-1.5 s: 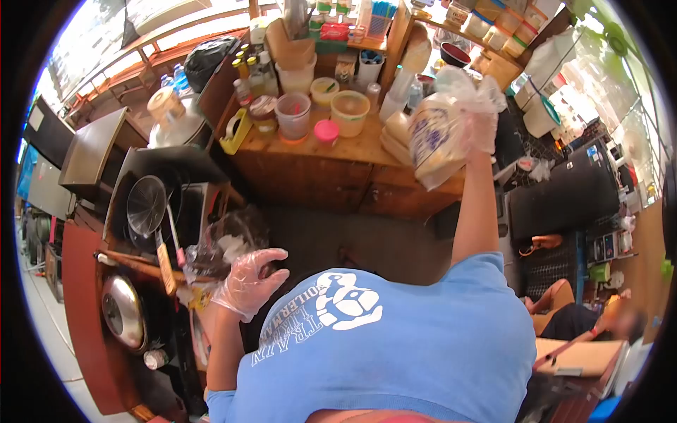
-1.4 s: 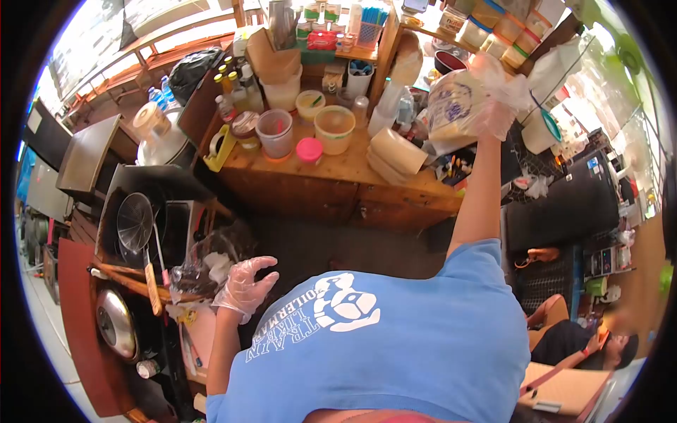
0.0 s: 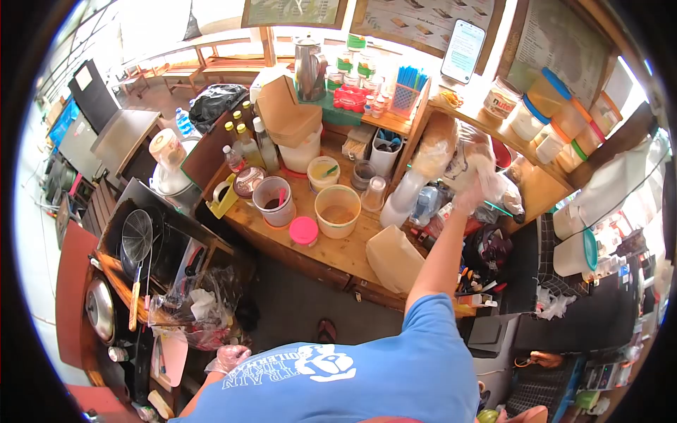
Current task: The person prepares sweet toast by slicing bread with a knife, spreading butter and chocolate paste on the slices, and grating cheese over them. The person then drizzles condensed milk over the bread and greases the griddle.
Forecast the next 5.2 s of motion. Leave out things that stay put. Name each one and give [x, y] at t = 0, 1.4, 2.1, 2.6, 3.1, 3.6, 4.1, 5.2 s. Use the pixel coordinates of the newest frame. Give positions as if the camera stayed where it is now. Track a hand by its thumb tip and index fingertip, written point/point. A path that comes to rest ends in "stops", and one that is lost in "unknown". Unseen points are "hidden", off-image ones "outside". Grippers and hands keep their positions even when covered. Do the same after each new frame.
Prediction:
thick slice of white bread: [161, 404] [161, 404] [161, 408] [156, 390] [158, 402] [170, 390] [176, 396] [168, 398]
white-handled knife: hidden [140, 364] outside [162, 422] [152, 422] [145, 418] [151, 416] [153, 414]
left hand: [248, 353]/[247, 354] [152, 369]/[147, 361] outside outside outside/[168, 422] [163, 418]/[158, 417] [170, 416]/[163, 415] [170, 417]/[163, 411]
right hand: [480, 173]/[486, 169] [166, 387]/[174, 382] [149, 403]/[146, 404] [152, 399]/[146, 388] [149, 406]/[145, 403] [163, 398]/[165, 392] [170, 400]/[167, 393] [158, 398]/[161, 397]

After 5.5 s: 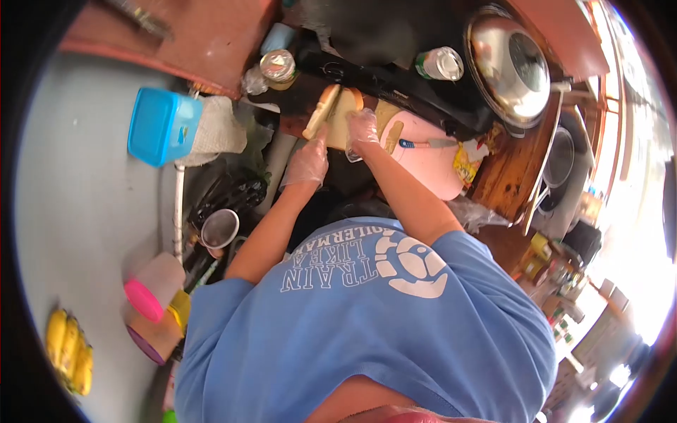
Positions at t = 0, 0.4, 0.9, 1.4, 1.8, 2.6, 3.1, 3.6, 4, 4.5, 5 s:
white-handled knife: [328, 116] [325, 122] [308, 124] [411, 158] [415, 158] [425, 157] stops
red butter spreader: hidden hidden hidden hidden [494, 154] hidden hidden [491, 149] [449, 139] [344, 101] [340, 97]
left hand: [319, 152]/[322, 129] [318, 154]/[320, 134] [310, 152]/[308, 131] [396, 164]/[407, 158] [489, 160]/[486, 150] [506, 148]/[502, 146] [479, 130]/[473, 127] [486, 148]/[488, 148] [426, 144]/[425, 141] [312, 108]/[325, 99] [310, 102]/[323, 97]
right hand: [345, 116]/[347, 115] [348, 114]/[349, 118] [339, 121]/[338, 99] [409, 212]/[410, 208] [433, 221]/[430, 214] [442, 269]/[440, 267] [448, 269]/[444, 270] [451, 265]/[448, 265] [442, 243]/[439, 245] [363, 156]/[361, 154] [360, 151]/[360, 147]

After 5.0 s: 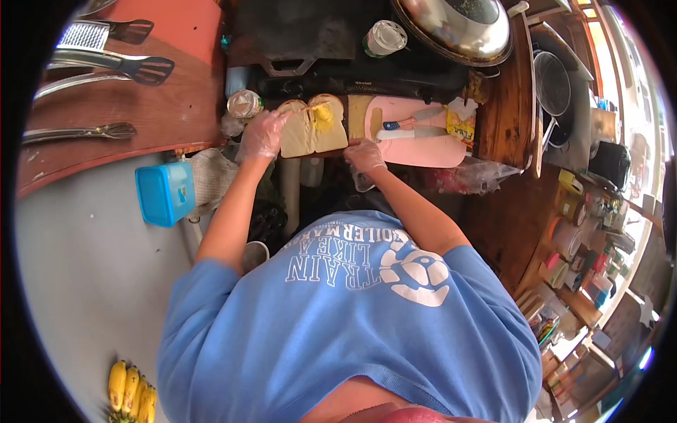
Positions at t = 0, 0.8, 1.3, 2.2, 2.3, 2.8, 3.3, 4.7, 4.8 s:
red butter spreader: [305, 110] [309, 129] [305, 123] [275, 157] [275, 159] [266, 146] [272, 150] [273, 137] [275, 131]
left hand: [280, 126]/[290, 117] [284, 142]/[297, 134] [282, 140]/[296, 130] [265, 178]/[267, 170] [265, 182]/[267, 173] [259, 169]/[260, 160] [264, 174]/[265, 163] [252, 158]/[261, 147] [251, 154]/[260, 142]
right hand: [347, 151]/[347, 146] [343, 151]/[343, 144] [342, 152]/[342, 146] [305, 104]/[308, 102] [297, 100]/[300, 99] [296, 99]/[299, 101] [298, 100]/[301, 101] [344, 148]/[348, 149] [343, 149]/[347, 150]

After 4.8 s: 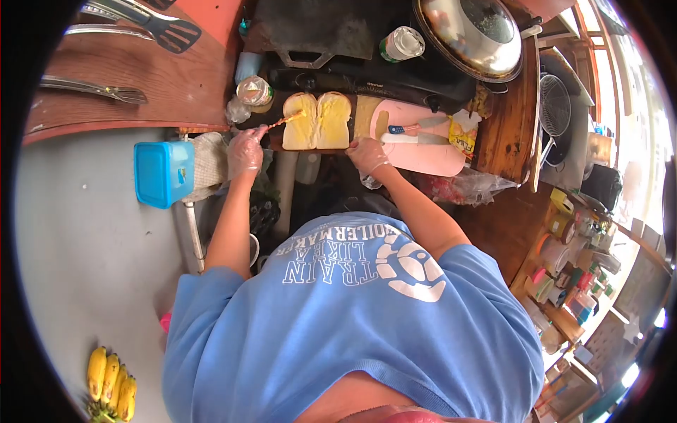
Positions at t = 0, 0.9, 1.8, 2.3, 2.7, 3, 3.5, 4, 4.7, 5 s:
red butter spreader: [282, 122] [314, 132] [464, 119] [474, 116] hidden hidden hidden hidden hidden hidden
crumpled white tissue: [465, 119] [465, 119] [465, 119] [470, 122] [459, 145] [371, 15] outside outside outside outside
red-handled metal tongs: [93, 89] [93, 89] [93, 89] [93, 89] [93, 89] [93, 89] [93, 89] hidden [284, 3] [294, 11]
left hand: [255, 142]/[265, 132] [293, 145]/[303, 137] [446, 126]/[448, 121] [476, 131]/[465, 128] [456, 144]/[450, 141] [375, 24]/[363, 27] unknown
right hand: [348, 148]/[351, 149] [348, 152]/[347, 155] [412, 199]/[410, 197] [435, 237]/[434, 236] [456, 228]/[454, 227] [450, 221]/[446, 221] [448, 212]/[447, 210] [436, 210]/[437, 207] [434, 220]/[434, 220] [439, 241]/[439, 239]

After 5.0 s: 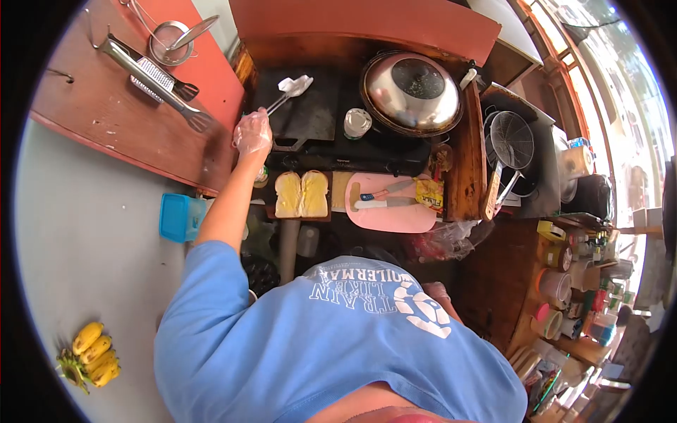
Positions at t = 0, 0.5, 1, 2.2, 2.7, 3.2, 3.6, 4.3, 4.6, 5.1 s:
crumpled white tissue: [296, 85] [313, 93] [297, 98] [284, 80] [287, 94] [296, 101] [308, 110] [288, 109] [326, 115] [298, 111]
red-handled metal tongs: [273, 108] [280, 122] [275, 120] [260, 103] [266, 118] [270, 131] [281, 137] [270, 136] [300, 142] [264, 133]
left hand: [261, 120]/[259, 120] [267, 139]/[264, 142] [265, 138]/[263, 144] [258, 123]/[255, 117] [257, 141]/[255, 127] [263, 151]/[259, 158] [270, 166]/[265, 153] [262, 166]/[257, 154] [288, 170]/[288, 164] [260, 160]/[247, 152]
right hand: [422, 294]/[424, 293] [420, 295]/[421, 295] [420, 295]/[421, 296] [418, 300]/[417, 304] [413, 299]/[414, 301] [422, 294]/[422, 297] [426, 293]/[426, 296] [419, 294]/[416, 294] [411, 292]/[411, 293] [402, 291]/[400, 291]

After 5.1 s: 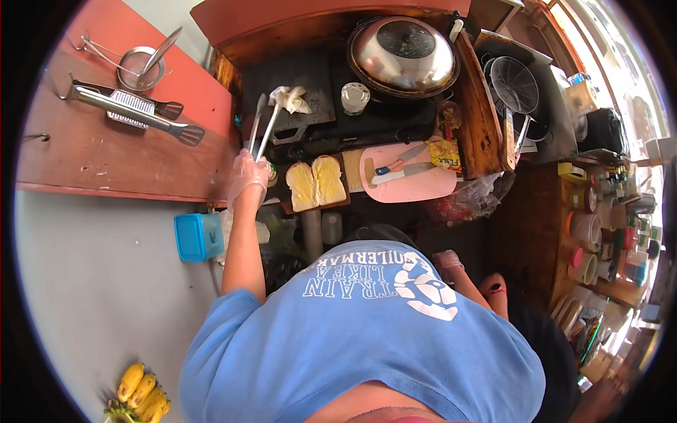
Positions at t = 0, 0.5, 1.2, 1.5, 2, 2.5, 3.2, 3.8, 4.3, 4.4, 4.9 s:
crumpled white tissue: [291, 99] [283, 89] [292, 95] [267, 99] [277, 103] [341, 103] [488, 201] [477, 208] hidden hidden hidden
red-handled metal tongs: [261, 130] [271, 128] [275, 121] [252, 126] [262, 131] [319, 148] [491, 206] [497, 206] [248, 123] [145, 153] [97, 138]
clear plastic trash bag: [469, 200] [469, 200] [469, 200] [469, 200] [469, 200] [469, 200] [477, 188] [485, 196] [490, 200] stops
left hand: [264, 158]/[248, 154] [270, 149]/[273, 155] [269, 150]/[265, 137] [247, 157]/[243, 141] [258, 167]/[255, 148] [317, 192]/[309, 170] [471, 217]/[477, 203] [475, 215]/[482, 197] [217, 179]/[218, 166] [111, 188]/[113, 174] [87, 159]/[87, 161]
right hand: [436, 259]/[434, 260] [434, 261]/[434, 264] [437, 260]/[438, 264] [437, 264]/[437, 268] [441, 271]/[438, 268] [499, 218]/[496, 224] [506, 207]/[501, 210] [496, 231]/[496, 230] [499, 230]/[498, 234] [498, 228]/[495, 233] [490, 229]/[490, 233]

